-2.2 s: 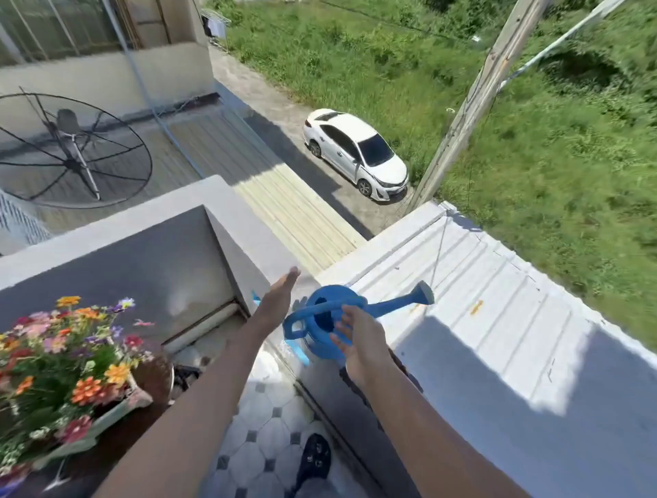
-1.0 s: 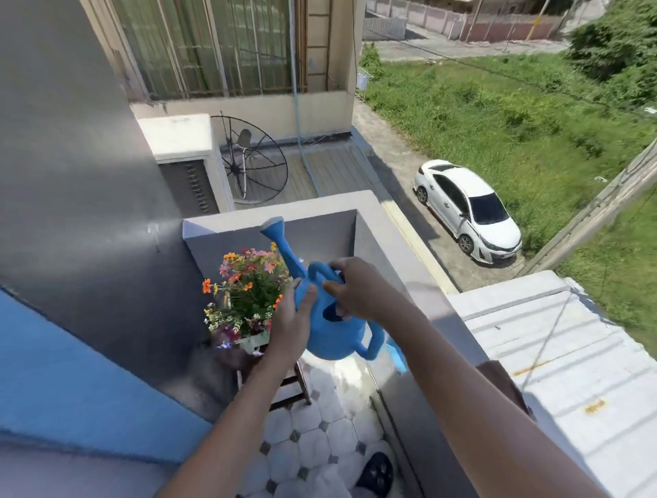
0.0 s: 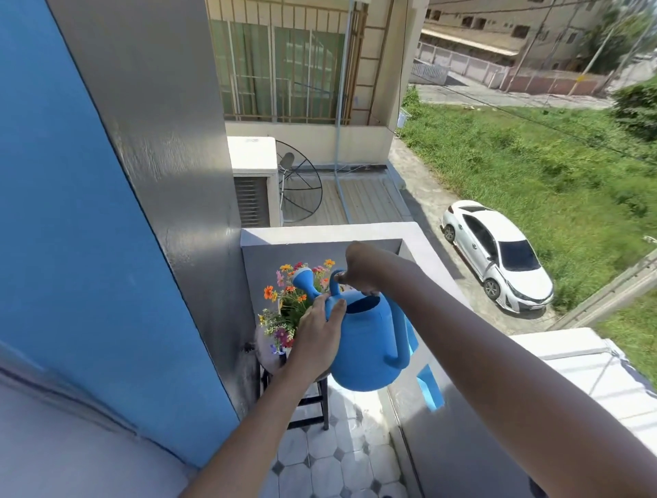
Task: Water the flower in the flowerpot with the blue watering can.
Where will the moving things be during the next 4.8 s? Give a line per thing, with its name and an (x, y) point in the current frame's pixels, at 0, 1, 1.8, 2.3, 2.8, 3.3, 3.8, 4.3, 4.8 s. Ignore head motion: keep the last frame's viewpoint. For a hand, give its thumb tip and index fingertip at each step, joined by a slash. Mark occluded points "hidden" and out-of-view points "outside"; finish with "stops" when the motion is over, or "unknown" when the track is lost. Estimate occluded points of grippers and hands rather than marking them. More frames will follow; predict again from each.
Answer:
blue watering can: (363, 341) (402, 333) (377, 323) (362, 346) (369, 389) (417, 394) (429, 380) (422, 345) (393, 320)
left hand: (342, 296)/(334, 290) (382, 279)/(376, 298) (357, 274)/(354, 291) (340, 296)/(328, 302) (341, 334)/(326, 334) (396, 330)/(376, 331) (409, 318)/(398, 330) (404, 289)/(388, 297) (375, 268)/(365, 283)
right hand: (337, 277)/(356, 277) (386, 261)/(399, 265) (358, 253)/(372, 259) (338, 272)/(353, 269) (337, 306)/(356, 314) (392, 307)/(404, 317) (410, 296)/(423, 309) (407, 270)/(420, 283) (375, 252)/(390, 260)

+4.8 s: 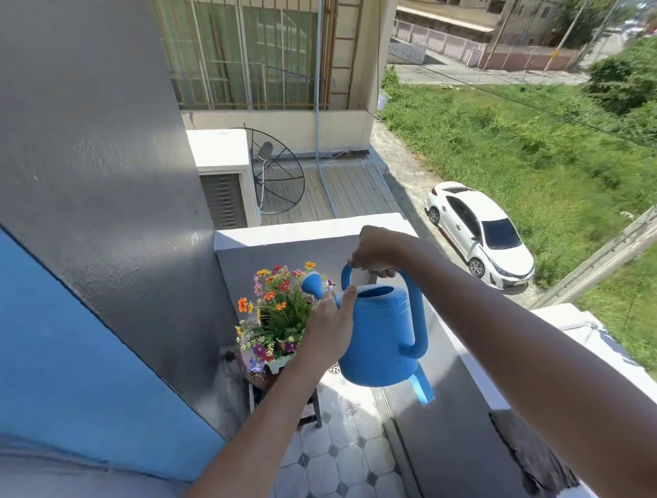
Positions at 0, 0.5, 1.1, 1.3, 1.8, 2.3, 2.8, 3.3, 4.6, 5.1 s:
blue watering can: (378, 335) (349, 341) (338, 383) (347, 400) (388, 404) (407, 392) (397, 361) (406, 348) (350, 386) (388, 396)
left hand: (354, 280)/(346, 293) (313, 291)/(313, 308) (292, 342)/(282, 340) (301, 357)/(293, 356) (357, 355)/(345, 359) (383, 338)/(369, 346) (376, 304)/(367, 316) (384, 291)/(376, 308) (309, 345)/(300, 347) (354, 351)/(349, 355)
right hand: (354, 260)/(371, 269) (315, 269)/(333, 278) (290, 311)/(310, 317) (298, 327)/(316, 328) (354, 322)/(372, 335) (376, 310)/(395, 323) (375, 282)/(390, 295) (382, 270)/(398, 282) (302, 315)/(324, 320) (352, 317)/(370, 330)

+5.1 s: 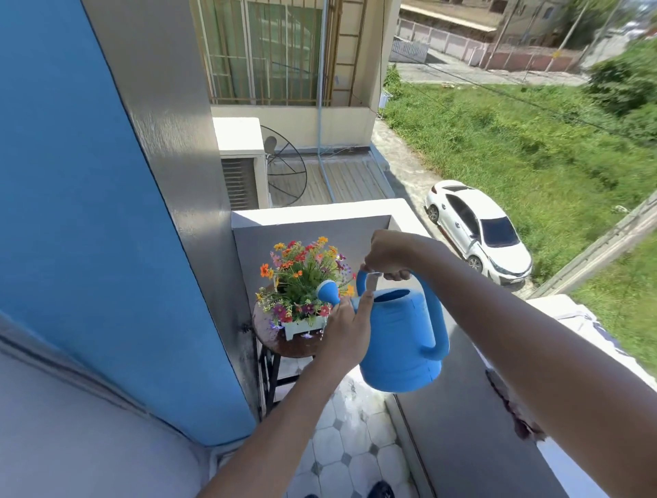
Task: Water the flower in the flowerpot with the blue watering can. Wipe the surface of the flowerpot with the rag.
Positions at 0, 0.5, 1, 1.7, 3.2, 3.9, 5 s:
blue watering can: (397, 339) (395, 330) (380, 309) (416, 304) (498, 287) (488, 304) (488, 304)
dark brown rag: (511, 406) (511, 406) (511, 406) (511, 406) (511, 406) (519, 405) (362, 309)
left hand: (373, 283)/(365, 300) (376, 274)/(363, 286) (364, 251)/(350, 269) (420, 276)/(402, 271) (552, 281)/(551, 279) (519, 383)/(512, 380) (361, 316)/(365, 299)
right hand: (369, 265)/(384, 275) (375, 255)/(388, 262) (373, 232)/(383, 244) (435, 263)/(434, 277) (548, 327)/(543, 321) (543, 403)/(552, 411) (366, 306)/(360, 306)

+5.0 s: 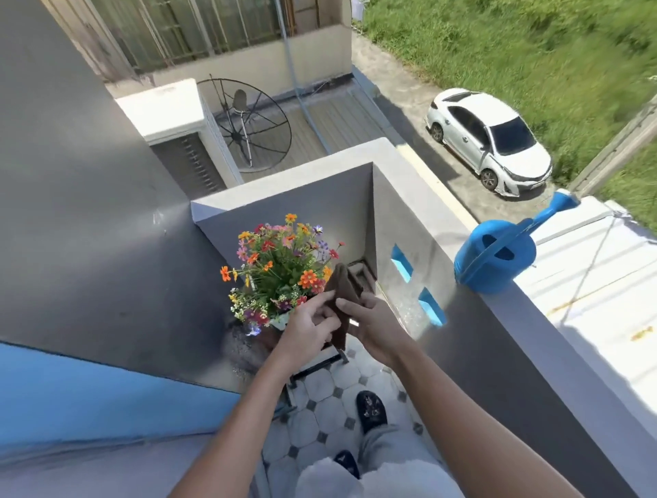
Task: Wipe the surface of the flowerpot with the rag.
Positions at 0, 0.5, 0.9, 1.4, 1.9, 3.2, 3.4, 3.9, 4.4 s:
white flowerpot with colorful flowers: (280, 277) (278, 287) (275, 292) (263, 261) (237, 208) (241, 197) (240, 196) (243, 192) (235, 185)
dark brown rag: (341, 300) (370, 282) (355, 265) (331, 229) (294, 210) (317, 222) (306, 184) (318, 173) (306, 199)
left hand: (336, 315)/(338, 292) (317, 292)/(330, 296) (313, 297)/(321, 294) (281, 282)/(285, 273) (258, 238)/(269, 231) (274, 232)/(279, 228) (276, 232)/(286, 226) (279, 230)/(288, 224) (269, 224)/(278, 220)
right hand: (339, 303)/(333, 303) (379, 267)/(371, 278) (358, 268)/(351, 263) (327, 228)/(326, 235) (295, 219)/(286, 216) (315, 220)/(313, 229) (304, 179)/(299, 187) (320, 165)/(314, 170) (306, 198)/(299, 200)

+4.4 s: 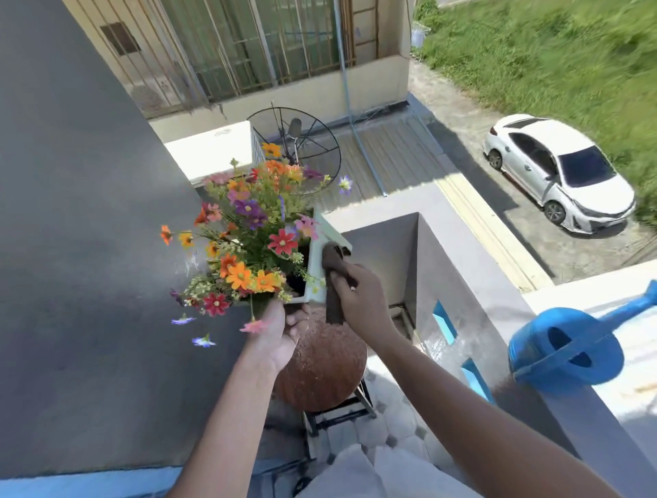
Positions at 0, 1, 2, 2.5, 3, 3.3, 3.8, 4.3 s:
white flowerpot with colorful flowers: (269, 238) (280, 229) (287, 223) (271, 215) (292, 227) (297, 233) (300, 226) (301, 216)
dark brown rag: (335, 279) (362, 248) (366, 232) (333, 271) (368, 219) (380, 252) (368, 276) (341, 290)
left hand: (294, 299)/(302, 299) (298, 290)/(307, 293) (308, 283)/(321, 289) (296, 277)/(306, 274) (291, 294)/(302, 295) (257, 281)/(262, 295) (245, 268)/(254, 278) (306, 252)/(325, 273)
right hand: (336, 274)/(328, 274) (365, 237)/(360, 245) (370, 225)/(362, 223) (340, 284)/(327, 264) (365, 202)/(356, 211) (347, 218)/(359, 233) (343, 231)/(366, 247) (339, 250)/(349, 266)

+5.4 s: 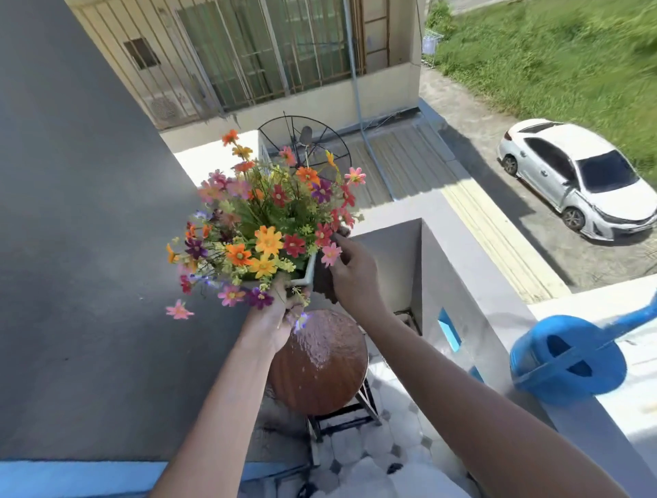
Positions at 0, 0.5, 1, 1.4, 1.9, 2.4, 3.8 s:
white flowerpot with colorful flowers: (272, 228) (277, 223) (266, 221) (265, 222) (268, 217) (267, 214) (286, 228)
dark brown rag: (327, 273) (349, 255) (337, 287) (323, 268) (323, 257) (340, 241) (372, 259)
left hand: (285, 277)/(294, 281) (290, 274)/(296, 276) (269, 276)/(283, 275) (285, 266)/(294, 274) (289, 267)/(297, 271) (278, 267)/(292, 271) (248, 269)/(241, 283)
right hand: (330, 249)/(317, 246) (354, 221)/(353, 241) (336, 277)/(331, 274) (328, 238)/(320, 228) (330, 223)/(324, 214) (346, 206)/(343, 215) (344, 232)/(370, 228)

